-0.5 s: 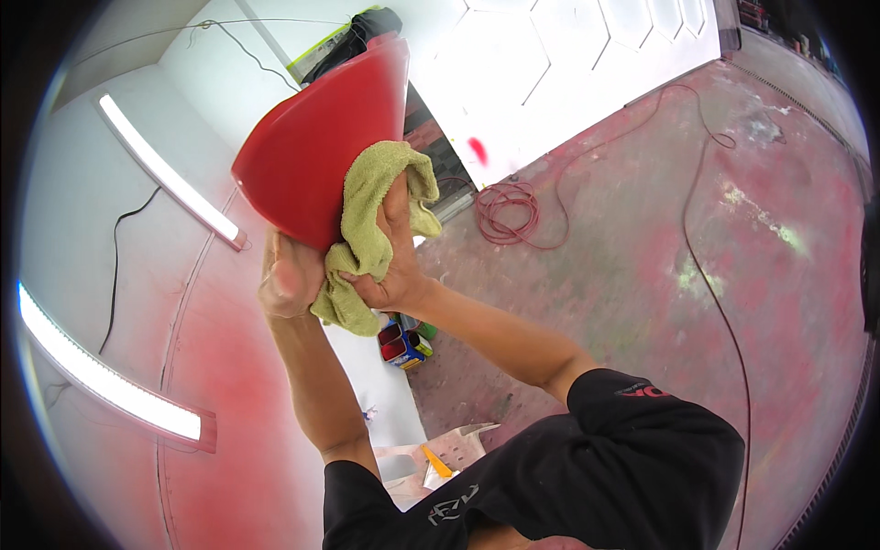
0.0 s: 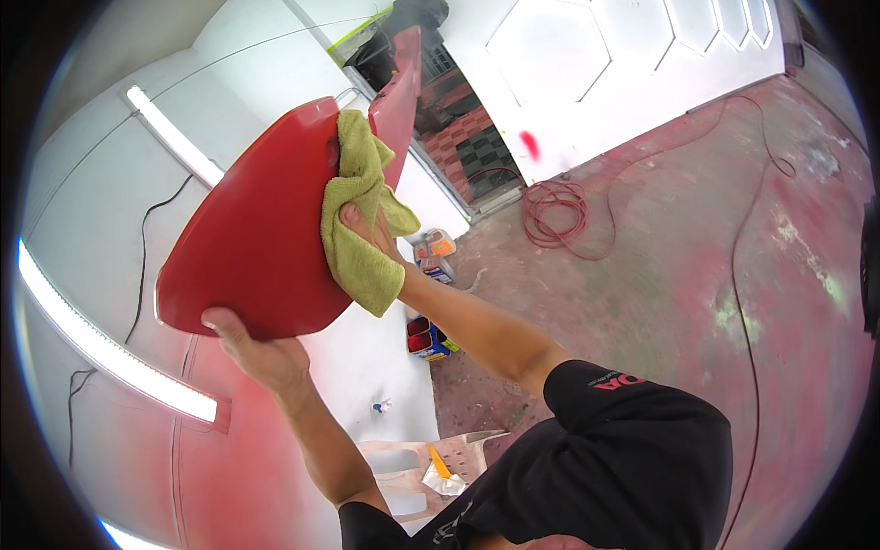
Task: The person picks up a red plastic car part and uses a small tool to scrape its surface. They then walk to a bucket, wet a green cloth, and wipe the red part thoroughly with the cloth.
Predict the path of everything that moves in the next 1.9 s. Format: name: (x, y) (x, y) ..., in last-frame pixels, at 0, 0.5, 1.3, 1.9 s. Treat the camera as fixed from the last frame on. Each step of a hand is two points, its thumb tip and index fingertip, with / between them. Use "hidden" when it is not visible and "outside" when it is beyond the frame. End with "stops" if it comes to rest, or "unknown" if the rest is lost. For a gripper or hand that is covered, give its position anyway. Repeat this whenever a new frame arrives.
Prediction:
red plastic car part: (268, 220) (266, 269) (243, 282) (259, 260)
green cloth: (364, 220) (381, 175) (338, 224) (374, 184)
left hand: (197, 318)/(215, 267) (183, 382)/(179, 328) (194, 387)/(184, 341) (175, 366)/(171, 322)
right hand: (341, 210)/(337, 191) (378, 220)/(347, 177) (301, 209)/(299, 185) (355, 160)/(367, 134)

